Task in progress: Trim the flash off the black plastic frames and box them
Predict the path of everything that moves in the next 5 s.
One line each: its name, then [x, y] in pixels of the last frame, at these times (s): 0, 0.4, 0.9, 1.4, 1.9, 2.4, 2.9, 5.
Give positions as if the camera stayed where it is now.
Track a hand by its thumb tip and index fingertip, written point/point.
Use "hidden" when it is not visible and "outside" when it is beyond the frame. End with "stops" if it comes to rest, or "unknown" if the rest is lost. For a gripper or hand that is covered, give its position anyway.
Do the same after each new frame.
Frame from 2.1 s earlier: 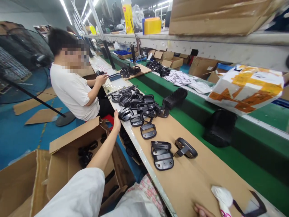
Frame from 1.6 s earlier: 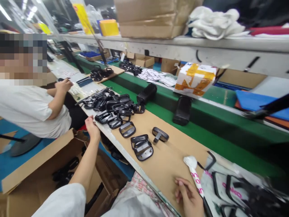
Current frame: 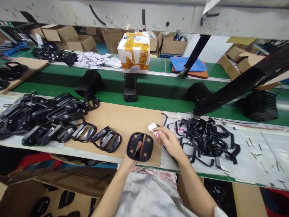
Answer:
black plastic frame with handle: [140, 147] [140, 146] [144, 138] [144, 142] [147, 147] [156, 147] [161, 143] [161, 146]
left hand: [142, 142]/[143, 140] [137, 141]/[143, 139] [141, 135]/[142, 133] [141, 135]/[143, 135] [146, 141]/[144, 139] [149, 141]/[152, 144] [154, 149]/[154, 144] [148, 149]/[150, 154]
right hand: [157, 130]/[153, 130] [162, 122]/[162, 124] [151, 153]/[146, 153] [149, 155]/[145, 156] [156, 149]/[153, 145] [156, 153]/[159, 132] [156, 149]/[165, 130] unknown

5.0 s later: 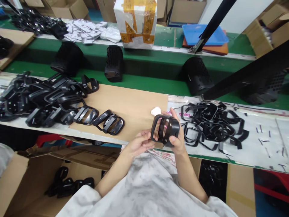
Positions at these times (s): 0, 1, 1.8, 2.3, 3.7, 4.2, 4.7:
black plastic frame with handle: [165, 130] [160, 136] [145, 121] hidden [154, 110] [148, 111] [152, 115]
mallet with white wrapped head: [157, 112] [157, 112] [157, 112] [164, 124] [170, 125] [176, 124] [179, 120]
left hand: [151, 133]/[154, 138] [150, 124]/[149, 133] [141, 123]/[143, 125] unknown

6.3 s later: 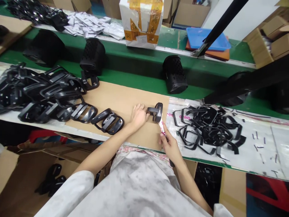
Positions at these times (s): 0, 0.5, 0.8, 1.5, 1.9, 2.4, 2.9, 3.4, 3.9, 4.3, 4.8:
black plastic frame with handle: [156, 112] [156, 112] [156, 113] [152, 123] [148, 131] [156, 141] [171, 123] [170, 123] [153, 135] [125, 148] [73, 140]
mallet with white wrapped head: [163, 130] [164, 131] [164, 130] [166, 129] [156, 123] stops

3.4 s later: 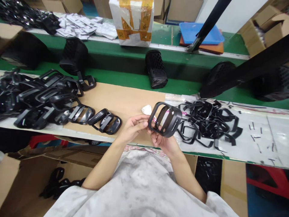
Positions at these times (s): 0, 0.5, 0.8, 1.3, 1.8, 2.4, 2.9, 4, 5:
black plastic frame with handle: [165, 119] [150, 132] [122, 146] [70, 141] [58, 157] hidden hidden hidden hidden
black plastic frame with handle: [98, 118] [98, 118] [98, 118] [98, 118] [98, 118] [98, 118] [98, 118] [137, 118] [137, 131]
left hand: [149, 123]/[153, 119] [139, 129]/[139, 133] [111, 136]/[117, 140] [47, 132]/[63, 145] [47, 157]/[53, 162] [69, 135]/[71, 136] [59, 141]/[63, 139] [126, 120]/[129, 112] [135, 122]/[137, 125]
right hand: [159, 125]/[151, 128] [151, 133]/[147, 135] [146, 131]/[145, 131] [145, 133]/[146, 132] [146, 133]/[148, 131] [146, 133]/[149, 130] [146, 132]/[148, 131] [148, 130]/[148, 126] [173, 120]/[172, 120]

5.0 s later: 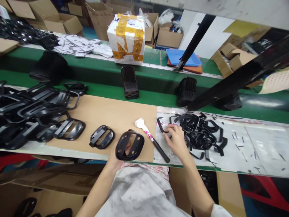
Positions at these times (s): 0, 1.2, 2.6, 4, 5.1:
black plastic frame with handle: [130, 146] [137, 138] [145, 153] [146, 158] [150, 161]
left hand: [128, 136]/[130, 139] [132, 130]/[135, 133] [142, 139]/[145, 143] [141, 140]/[141, 149] [143, 143]/[144, 151]
right hand: [165, 133]/[164, 132] [144, 152]/[135, 149] [151, 144]/[145, 138] [153, 139]/[145, 141] [154, 138]/[147, 143]

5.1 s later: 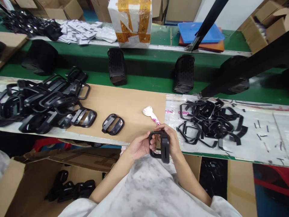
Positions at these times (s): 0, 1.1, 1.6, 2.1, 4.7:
mallet with white wrapped head: [156, 121] [156, 121] [156, 121] [156, 121] [162, 128]
black plastic frame with handle: [159, 146] [164, 143] [156, 145] [142, 145] [153, 110]
left hand: [151, 131]/[153, 138] [158, 138]/[157, 141] [152, 136]/[151, 142] [145, 127]/[142, 136] [146, 109]/[143, 113]
right hand: [163, 125]/[156, 130] [167, 123]/[161, 130] [163, 133]/[158, 131] [149, 137]/[149, 141] [161, 134]/[158, 127]

